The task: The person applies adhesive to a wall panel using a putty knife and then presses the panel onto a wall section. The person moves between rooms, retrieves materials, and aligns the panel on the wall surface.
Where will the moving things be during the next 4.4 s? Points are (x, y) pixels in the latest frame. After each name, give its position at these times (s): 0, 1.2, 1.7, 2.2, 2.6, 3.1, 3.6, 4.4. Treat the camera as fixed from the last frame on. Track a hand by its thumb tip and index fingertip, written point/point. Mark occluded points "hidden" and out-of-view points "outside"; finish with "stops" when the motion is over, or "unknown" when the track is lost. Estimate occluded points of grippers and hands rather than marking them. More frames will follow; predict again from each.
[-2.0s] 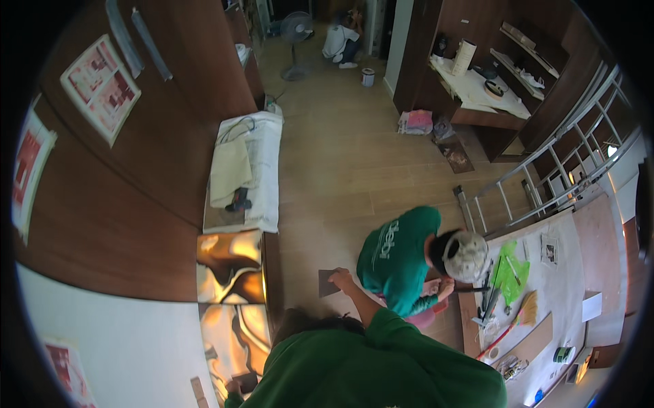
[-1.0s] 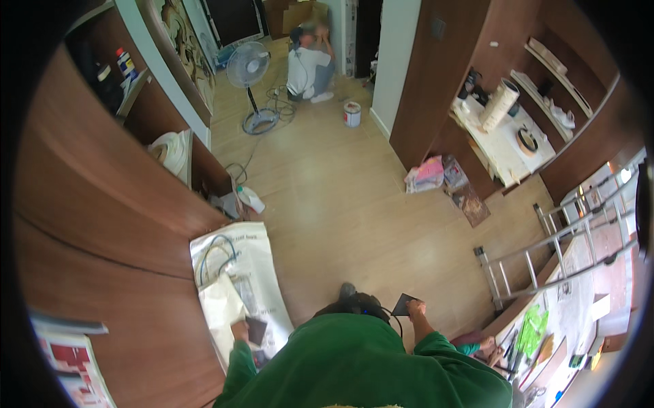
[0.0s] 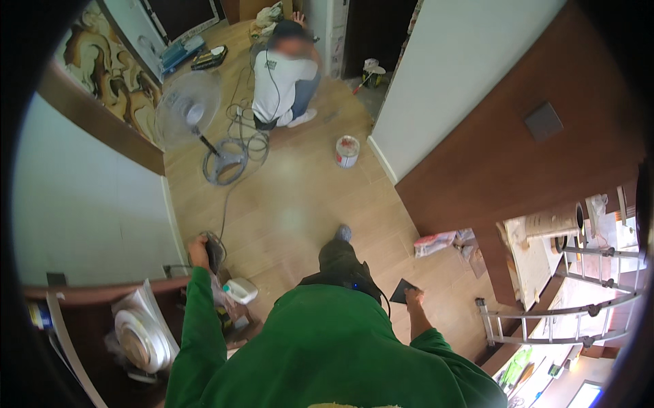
flat steel putty scraper: (213, 253) (276, 125) (296, 140) (304, 144) (314, 152) (324, 155) (326, 154) (289, 132)
flat steel putty scraper: (404, 292) (357, 220) (351, 180) (329, 159) (330, 179) (332, 167) (336, 163) (336, 161)
round metal can lid with red smears: (347, 146) (347, 146) (347, 146) (347, 146) (347, 146) (343, 149) (343, 148) (310, 129)
left hand: (200, 244)/(206, 247) (287, 113)/(287, 114) (307, 135)/(304, 134) (313, 140)/(312, 138) (325, 147)/(328, 146) (334, 149)/(335, 148) (336, 147)/(337, 147) (295, 129)/(295, 129)
right hand: (403, 286)/(409, 286) (361, 216)/(365, 220) (353, 176)/(358, 182) (340, 154)/(341, 160) (339, 174)/(339, 178) (340, 160)/(344, 167) stops

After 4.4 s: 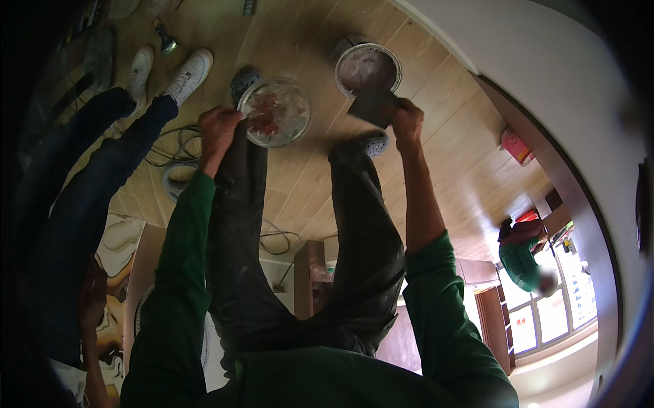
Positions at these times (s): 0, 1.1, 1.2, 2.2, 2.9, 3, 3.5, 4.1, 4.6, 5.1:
flat steel putty scraper: (237, 140) (241, 147) (241, 149) (257, 128) (331, 92) (330, 93) (331, 92) (321, 109) (326, 162) (326, 157)
flat steel putty scraper: (373, 106) (380, 99) (376, 100) (383, 101) (420, 115) (420, 116) (411, 116) (398, 138) (389, 173) (387, 177)
round metal can lid with red smears: (274, 112) (272, 109) (272, 109) (289, 94) (365, 75) stops
left hand: (237, 116)/(237, 113) (239, 110)/(237, 111) (240, 110)/(237, 111) (258, 91)/(256, 91) (337, 63)/(332, 62) (336, 63)/(331, 63) (337, 64)/(330, 62) (308, 84)/(311, 86) (315, 149)/(324, 137) (322, 132)/(341, 126)
right hand: (389, 103)/(386, 102) (385, 106)/(384, 97) (381, 107)/(379, 96) (395, 111)/(393, 99) (428, 129)/(433, 118) (429, 130)/(433, 118) (422, 127)/(426, 115) (409, 153)/(413, 137) (400, 203)/(402, 183) (388, 210)/(372, 194)

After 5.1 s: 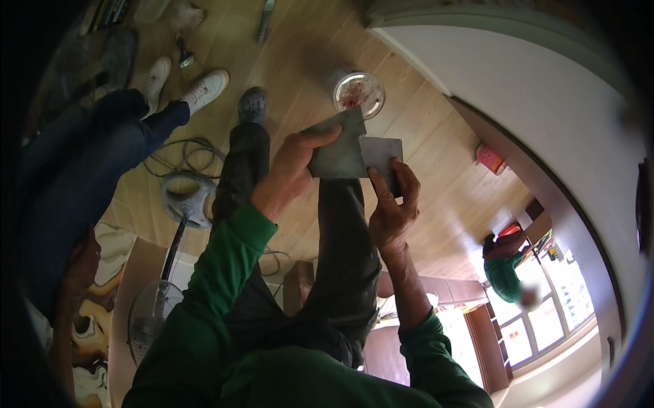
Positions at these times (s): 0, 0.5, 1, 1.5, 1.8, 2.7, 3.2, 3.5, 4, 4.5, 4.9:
flat steel putty scraper: (336, 147) (345, 157) (341, 135) (260, 157) (258, 179) (253, 176) (252, 175) (254, 169) (281, 150) (259, 171) (266, 173)
flat steel putty scraper: (381, 161) (386, 154) (367, 155) (367, 132) (362, 124) (360, 122) (359, 118) (361, 127) (359, 135) (341, 131) (343, 132)
left hand: (336, 126)/(346, 125) (342, 134)/(352, 133) (340, 114)/(344, 115) (251, 142)/(258, 134) (250, 166)/(256, 159) (246, 165)/(253, 160) (246, 165)/(252, 161) (250, 158)/(255, 154) (278, 138)/(279, 135) (258, 159)/(259, 156) (266, 159)/(266, 157)
right hand: (383, 190)/(371, 172) (394, 173)/(397, 152) (373, 176)/(376, 157) (370, 135)/(370, 127) (365, 130)/(364, 120) (361, 130)/(361, 119) (358, 125)/(357, 115) (365, 128)/(364, 119) (363, 131)/(364, 131) (351, 134)/(353, 137) (355, 134)/(357, 135)

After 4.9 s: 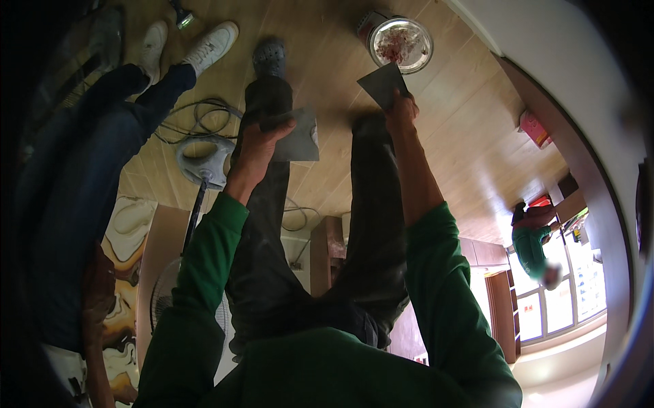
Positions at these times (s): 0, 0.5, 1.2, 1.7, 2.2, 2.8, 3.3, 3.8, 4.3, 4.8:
flat steel putty scraper: (292, 137) (289, 132) (281, 131) (280, 130) (279, 130) (282, 128) (291, 113) (374, 80) outside outside
flat steel putty scraper: (382, 85) (384, 79) (402, 72) (396, 66) (398, 67) (401, 71) (402, 81) (447, 146) outside outside
left hand: (291, 121)/(291, 117) (289, 122)/(287, 117) (280, 119)/(280, 116) (279, 117)/(280, 114) (279, 116)/(278, 115) (282, 113)/(283, 110) (290, 97)/(289, 95) (375, 65)/(373, 62) outside outside
right hand: (396, 87)/(398, 88) (395, 82)/(394, 82) (407, 73)/(405, 68) (399, 72)/(398, 69) (398, 72)/(399, 67) (404, 72)/(403, 72) (406, 81)/(405, 77) (459, 168)/(465, 144) outside outside

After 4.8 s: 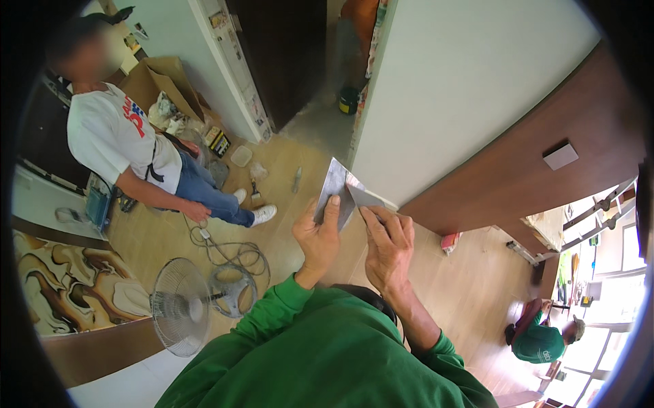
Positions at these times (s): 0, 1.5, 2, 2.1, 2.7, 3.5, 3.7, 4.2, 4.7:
flat steel putty scraper: (338, 194) (332, 135) (410, 191) (444, 225) (545, 345) (553, 371) (544, 381) outside outside
flat steel putty scraper: (366, 200) (379, 145) (466, 243) (485, 260) (520, 389) (557, 395) (558, 392) (523, 407) (491, 405)
left hand: (336, 201)/(333, 195) (321, 115)/(338, 116) (412, 157)/(429, 167) (454, 202)/(463, 208) (554, 340)/(552, 327) (557, 369)/(555, 368) (553, 374)/(550, 374) (557, 402)/(553, 400) outside
right hand: (373, 226)/(369, 209) (376, 173)/(380, 147) (461, 267)/(473, 247) (481, 288)/(497, 269) (520, 398)/(524, 390) (554, 401)/(557, 399) (545, 402)/(556, 399) outside/(524, 407) (491, 403)/(492, 397)

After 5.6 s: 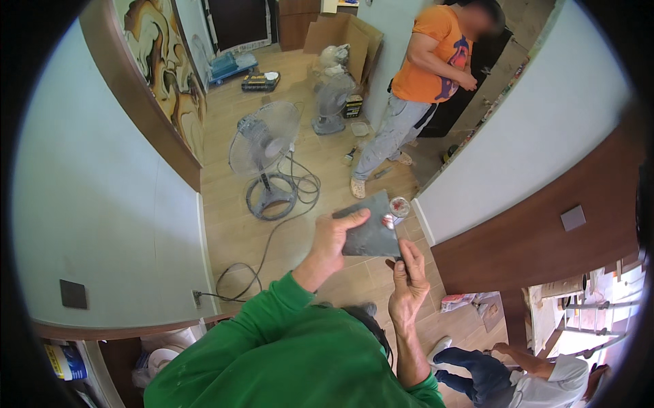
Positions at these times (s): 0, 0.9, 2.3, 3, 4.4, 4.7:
flat steel putty scraper: (368, 226) (328, 109) (359, 93) (418, 70) (442, 52) (450, 57)
flat steel putty scraper: (400, 257) (343, 102) (379, 79) (437, 84) (478, 87) (482, 75)
left hand: (365, 208)/(372, 208) (324, 110)/(322, 108) (354, 82)/(358, 85) (416, 65)/(415, 66) (441, 46)/(443, 51) (450, 52)/(453, 57)
right hand: (398, 263)/(396, 246) (354, 126)/(346, 104) (382, 94)/(380, 78) (445, 86)/(446, 86) (473, 86)/(482, 87) (485, 72)/(486, 79)

